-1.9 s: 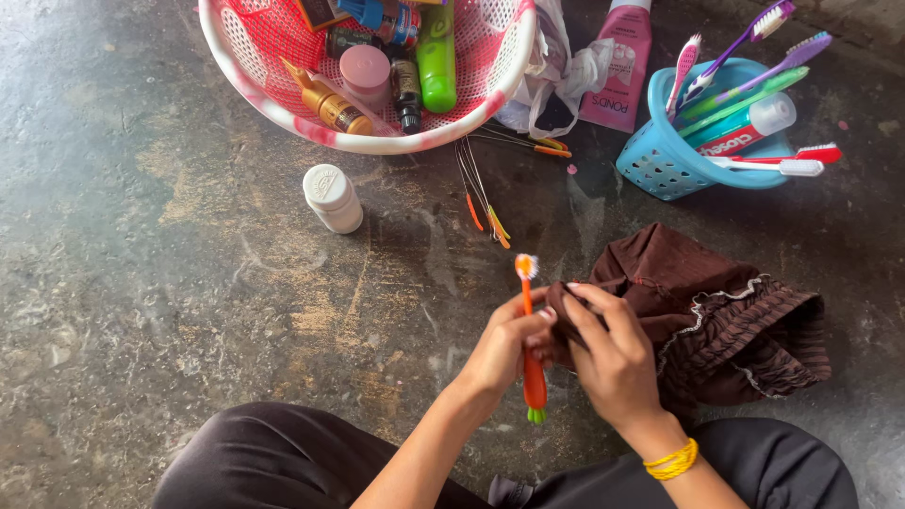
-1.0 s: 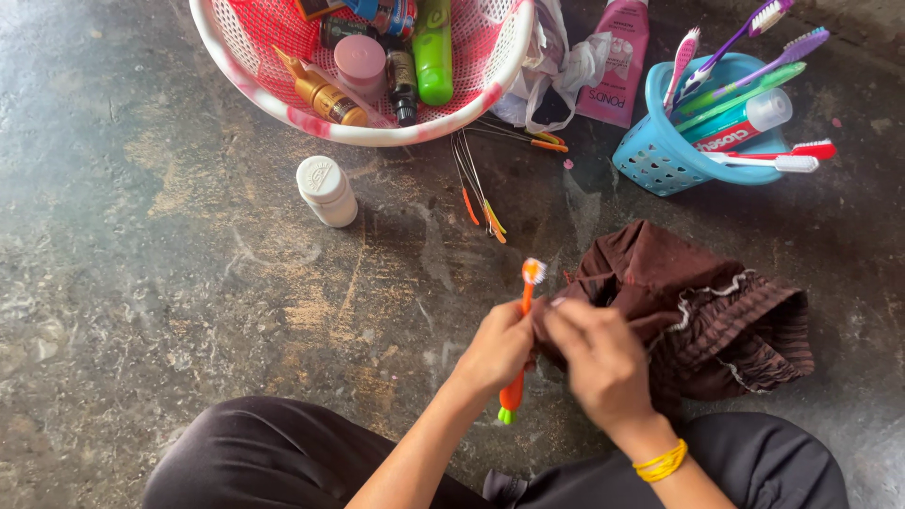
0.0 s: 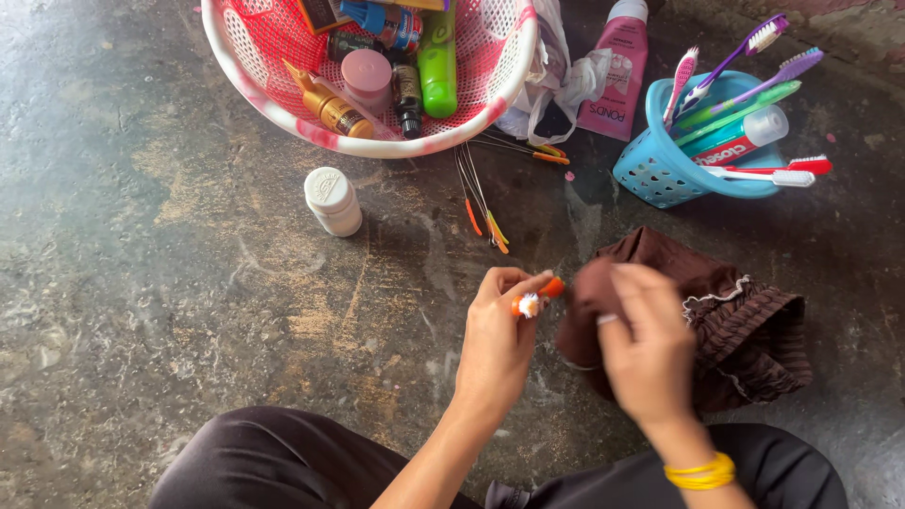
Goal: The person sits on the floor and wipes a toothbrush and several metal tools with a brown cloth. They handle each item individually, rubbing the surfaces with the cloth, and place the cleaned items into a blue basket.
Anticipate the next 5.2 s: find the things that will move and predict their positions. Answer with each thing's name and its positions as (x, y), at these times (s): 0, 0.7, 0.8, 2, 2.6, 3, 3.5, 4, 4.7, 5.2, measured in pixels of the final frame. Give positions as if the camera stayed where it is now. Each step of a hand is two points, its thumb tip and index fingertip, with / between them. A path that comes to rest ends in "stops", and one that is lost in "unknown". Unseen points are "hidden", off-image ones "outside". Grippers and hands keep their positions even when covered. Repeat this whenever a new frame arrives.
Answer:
orange carrot-shaped toothbrush: (539, 296) (518, 290) (519, 289) (513, 299) (525, 298) (525, 298) (520, 303) (521, 278) (546, 323) (569, 315)
left hand: (536, 304)/(548, 273) (527, 289)/(528, 282) (528, 291)/(530, 284) (525, 301)/(519, 297) (531, 298)/(522, 297) (532, 299)/(526, 294) (534, 299)/(526, 296) (521, 276)/(517, 261) (557, 307)/(558, 336) (570, 325)/(556, 339)
right hand: (613, 315)/(617, 273) (553, 302)/(541, 274) (549, 297)/(539, 274) (538, 307)/(534, 281) (569, 299)/(552, 269) (556, 307)/(542, 278) (544, 312)/(535, 274) (589, 302)/(598, 270) (580, 309)/(558, 298) (604, 281)/(585, 282)

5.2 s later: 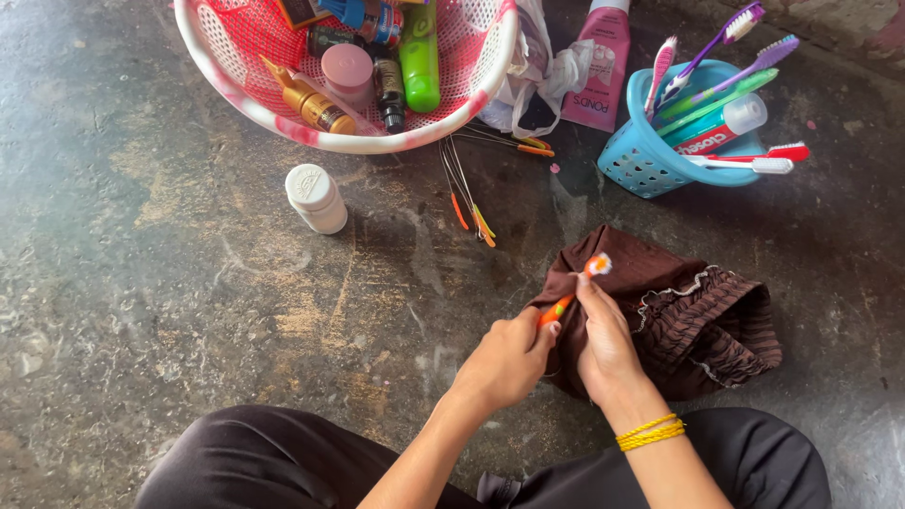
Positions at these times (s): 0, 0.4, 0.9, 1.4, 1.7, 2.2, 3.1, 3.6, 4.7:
orange carrot-shaped toothbrush: (553, 312) (551, 317) (515, 280) (537, 301) (529, 294) (543, 318) (540, 303) (506, 270) (528, 303)
left hand: (554, 322)/(541, 336) (553, 325)/(538, 334) (517, 290)/(508, 309) (536, 310)/(522, 319) (523, 305)/(519, 316) (530, 334)/(519, 321) (543, 316)/(526, 322) (509, 284)/(495, 293) (524, 318)/(512, 302)
right hand: (587, 278)/(568, 279) (625, 273)/(567, 278) (604, 287)/(592, 283) (649, 268)/(645, 252) (535, 322)/(517, 284) (544, 323)/(529, 290) (565, 282)/(531, 256) (579, 328)/(564, 291) (541, 285)/(537, 276)

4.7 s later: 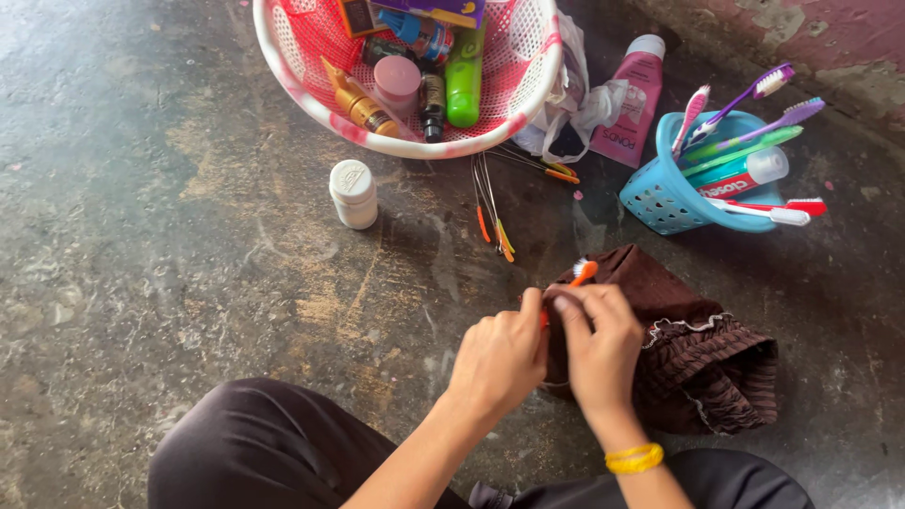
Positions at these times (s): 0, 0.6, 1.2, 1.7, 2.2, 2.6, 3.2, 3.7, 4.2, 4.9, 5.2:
orange carrot-shaped toothbrush: (546, 314) (553, 307) (546, 304) (539, 295) (540, 296) (540, 294) (552, 303) (548, 301) (553, 301) (548, 302) (539, 299)
brown cloth: (660, 344) (649, 343) (653, 338) (645, 338) (644, 341) stops
right hand: (561, 298)/(558, 288) (571, 287)/(570, 276) (552, 299)/(551, 281) (549, 294)/(547, 275) (558, 276)/(557, 261) (555, 279)/(551, 267) (595, 262)/(592, 248) (594, 256)/(590, 243) (601, 256)/(596, 243) (592, 267)/(588, 253) (548, 300)/(543, 284)

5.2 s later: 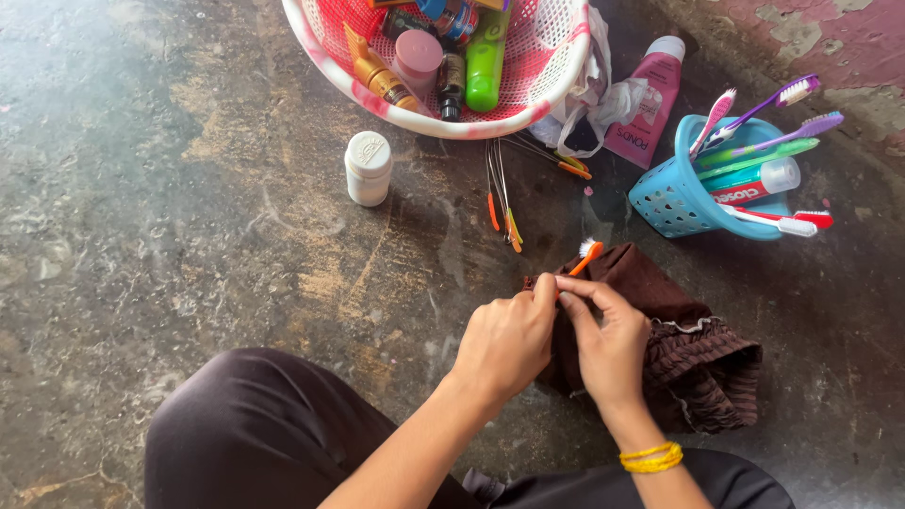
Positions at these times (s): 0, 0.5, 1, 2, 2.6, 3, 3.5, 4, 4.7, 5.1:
orange carrot-shaped toothbrush: (556, 293) (563, 283) (570, 293) (512, 256) (509, 257) (502, 240) (519, 255) (521, 253) (536, 255) (519, 240)
brown cloth: (653, 342) (656, 342) (647, 332) (667, 326) (647, 332) (642, 331) (629, 329) (636, 331) stops
left hand: (542, 311)/(543, 294) (553, 305)/(545, 291) (574, 310)/(549, 291) (517, 252)/(528, 247) (519, 255)/(524, 271) (499, 240)/(509, 242) (518, 247)/(527, 252) (528, 248)/(533, 252) (537, 247)/(543, 246) (511, 228)/(527, 231)
right hand: (564, 294)/(560, 278) (578, 279)/(571, 266) (670, 291)/(666, 272) (770, 297)/(781, 272) (529, 285)/(526, 252) (534, 261)/(524, 240) (624, 256)/(618, 262) (550, 290)/(556, 255) (574, 290)/(577, 265) (628, 292)/(635, 272)

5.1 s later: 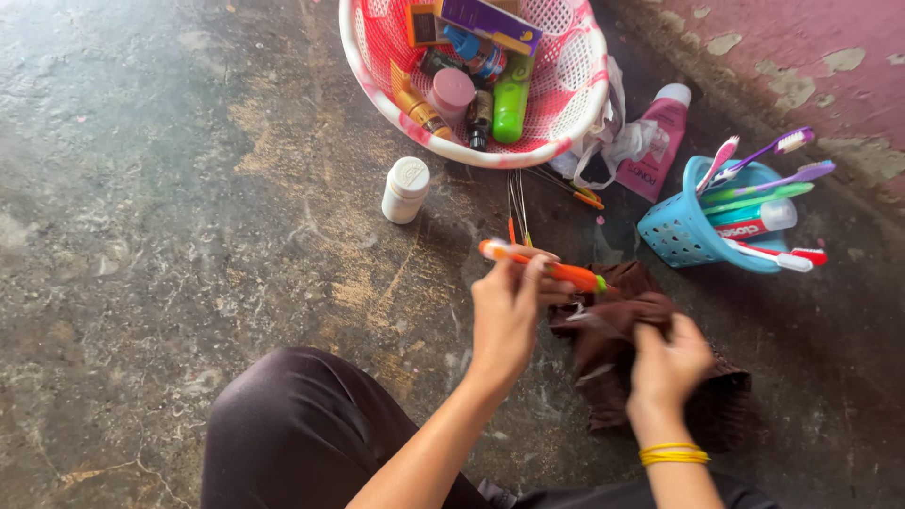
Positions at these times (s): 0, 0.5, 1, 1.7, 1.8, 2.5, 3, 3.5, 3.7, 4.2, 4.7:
orange carrot-shaped toothbrush: (544, 267) (560, 274) (568, 305) (551, 287) (571, 312) (589, 349) (551, 301) (604, 341) (659, 320) (811, 263) (778, 241)
brown cloth: (648, 356) (669, 355) (658, 353) (671, 340) (661, 334) (664, 352) stops
left hand: (539, 257)/(552, 260) (568, 284)/(572, 282) (574, 304)/(569, 315) (524, 255)/(536, 266) (552, 271)/(559, 286) (588, 336)/(595, 290) (553, 291)/(548, 252) (614, 346)/(626, 332) (666, 323)/(675, 313) (814, 259)/(854, 241) (750, 233)/(780, 213)
right hand: (641, 321)/(648, 303) (582, 325)/(603, 293) (569, 339)/(586, 326) (714, 316)/(738, 297) (696, 325)/(731, 305) (589, 301)/(595, 295) (584, 307)/(589, 300) (638, 356)/(643, 324) (671, 341)/(688, 315) (863, 285)/(900, 279) (828, 242)/(847, 256)

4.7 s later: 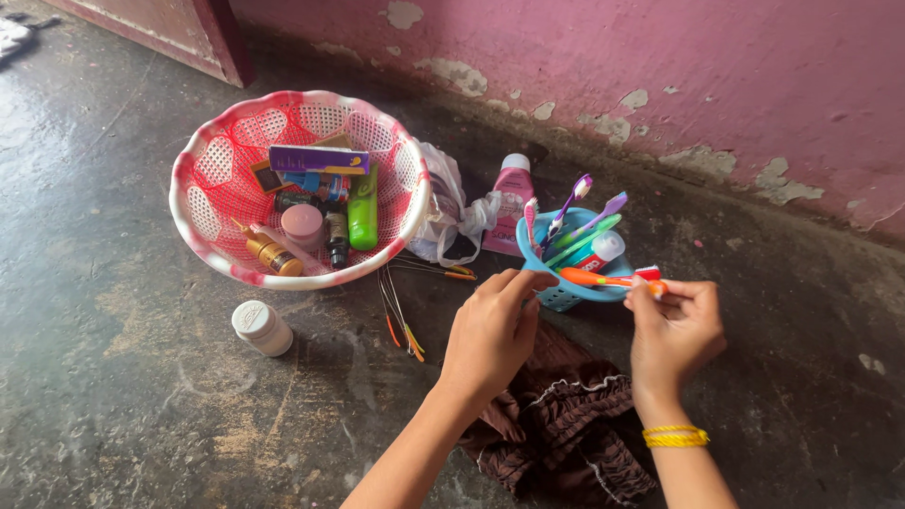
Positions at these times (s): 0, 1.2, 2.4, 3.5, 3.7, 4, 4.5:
brown cloth: (559, 414) (566, 411) (537, 414) stops
plain steel tongue cleaner: hidden hidden (380, 316) (345, 367) (345, 365) (369, 332) (411, 322)
metal tongue cleaner with orange and green tips: (397, 314) (397, 314) (359, 322) (206, 408) (207, 412) (172, 405) (172, 405)
metal tongue cleaner with orange and yellow tips: (437, 269) (437, 269) (437, 269) (337, 321) stops
left hand: (534, 304)/(550, 279) (385, 404)/(394, 376) (327, 348)/(328, 339) (280, 353)/(279, 346) (292, 353)/(293, 343) (307, 348)/(307, 330) (351, 357)/(350, 365)
right hand: (640, 277)/(661, 286) (496, 396)/(505, 392) (390, 329)/(405, 324) (362, 395)/(368, 391) (364, 391)/(370, 386) (389, 388)/(388, 377) (463, 396)/(455, 391)

